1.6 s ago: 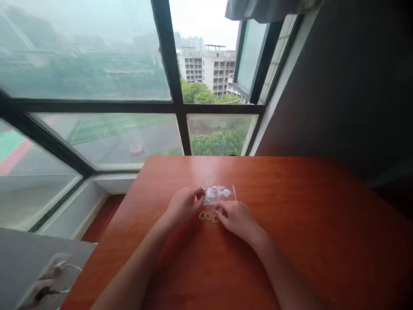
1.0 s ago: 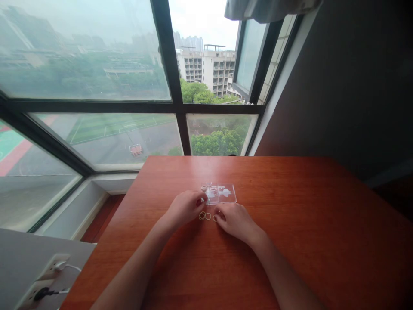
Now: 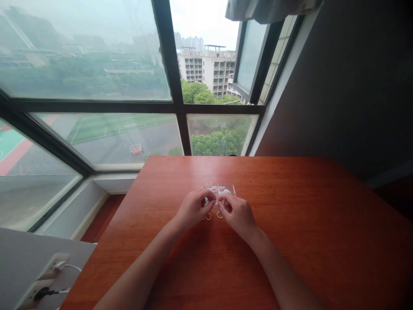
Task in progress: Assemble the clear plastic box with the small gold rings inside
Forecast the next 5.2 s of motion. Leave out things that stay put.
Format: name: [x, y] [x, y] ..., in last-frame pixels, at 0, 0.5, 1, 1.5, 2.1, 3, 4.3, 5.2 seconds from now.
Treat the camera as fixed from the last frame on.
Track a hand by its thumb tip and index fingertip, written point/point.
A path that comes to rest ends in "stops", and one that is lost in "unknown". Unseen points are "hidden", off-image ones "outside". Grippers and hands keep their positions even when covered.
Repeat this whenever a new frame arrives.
small gold ring: [220, 214] [219, 218] [218, 203] [217, 203] hidden hidden hidden hidden
small gold ring: [208, 216] [208, 216] [208, 216] [208, 216] [208, 216] [211, 217] [218, 202] [217, 200]
left hand: [213, 202]/[214, 204] [208, 199]/[210, 201] [215, 206]/[216, 207] [216, 204]/[217, 206] [207, 199]/[209, 199] [204, 199]/[208, 199] [215, 203]/[217, 205] [211, 201]/[212, 203]
right hand: [220, 203]/[219, 203] [222, 215]/[222, 217] [221, 204]/[221, 204] [221, 204]/[220, 203] [214, 216]/[214, 218] [213, 219]/[213, 219] [222, 204]/[221, 203] [222, 201]/[221, 202]

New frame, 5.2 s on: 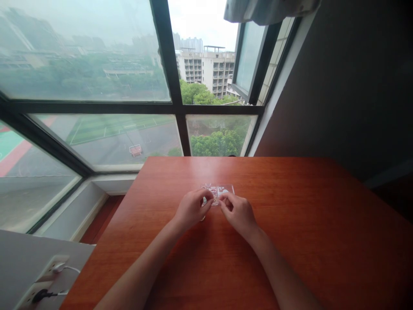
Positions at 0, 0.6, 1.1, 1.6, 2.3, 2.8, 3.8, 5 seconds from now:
small gold ring: [202, 216] [202, 216] [212, 216] [215, 204] [212, 202] hidden hidden hidden
small gold ring: [203, 219] [203, 219] [203, 219] [203, 219] [203, 219] [208, 221] [216, 204] hidden
left hand: [210, 202]/[211, 203] [202, 195]/[205, 194] [203, 198]/[207, 199] [210, 206]/[215, 207] [208, 200]/[209, 202] [203, 198]/[208, 196] [212, 207]/[217, 207] [205, 196]/[207, 186]
right hand: [221, 202]/[220, 203] [211, 217]/[206, 216] [215, 217]/[214, 219] [218, 206]/[217, 206] [216, 209]/[215, 210] [210, 220]/[210, 223] [219, 206]/[217, 206] [234, 195]/[233, 191]

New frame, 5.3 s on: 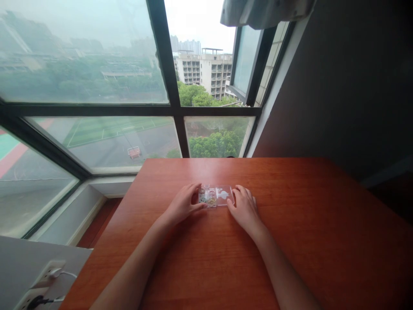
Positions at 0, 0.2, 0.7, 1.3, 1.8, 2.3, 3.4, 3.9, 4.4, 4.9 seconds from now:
left hand: [205, 206]/[203, 185] [206, 206]/[204, 187] [207, 206]/[205, 187] [208, 206]/[205, 187] [208, 207]/[206, 187] [207, 210]/[206, 186] [209, 209]/[207, 186] [210, 209]/[208, 187] [209, 209]/[207, 187] [211, 214]/[211, 191]
right hand: [230, 199]/[231, 193] [228, 199]/[230, 188] [220, 206]/[216, 185] [219, 208]/[213, 194] [220, 207]/[213, 194] [220, 206]/[213, 195] [217, 204]/[217, 189] [218, 205]/[216, 190] [218, 204]/[217, 190] [216, 211]/[215, 192]

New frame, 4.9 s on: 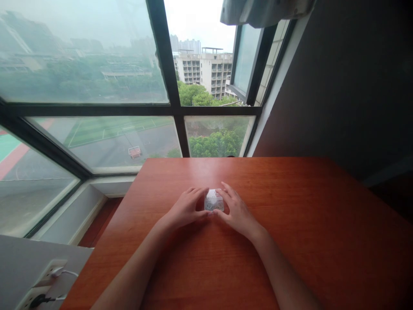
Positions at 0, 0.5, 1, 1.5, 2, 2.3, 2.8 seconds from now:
clear plastic hinged box: [214, 201] [214, 202] [214, 202] [214, 202] [214, 195] [215, 195] [221, 192]
left hand: [211, 214]/[211, 190] [211, 217]/[211, 188] [209, 216]/[211, 188] [211, 214]/[212, 192] [213, 207]/[208, 187] [215, 206]/[207, 188] [215, 203]/[210, 186]
right hand: [216, 211]/[215, 191] [217, 211]/[213, 195] [218, 212]/[215, 195] [218, 212]/[214, 194] [217, 206]/[220, 188] [217, 205]/[220, 190] [218, 201]/[229, 183]

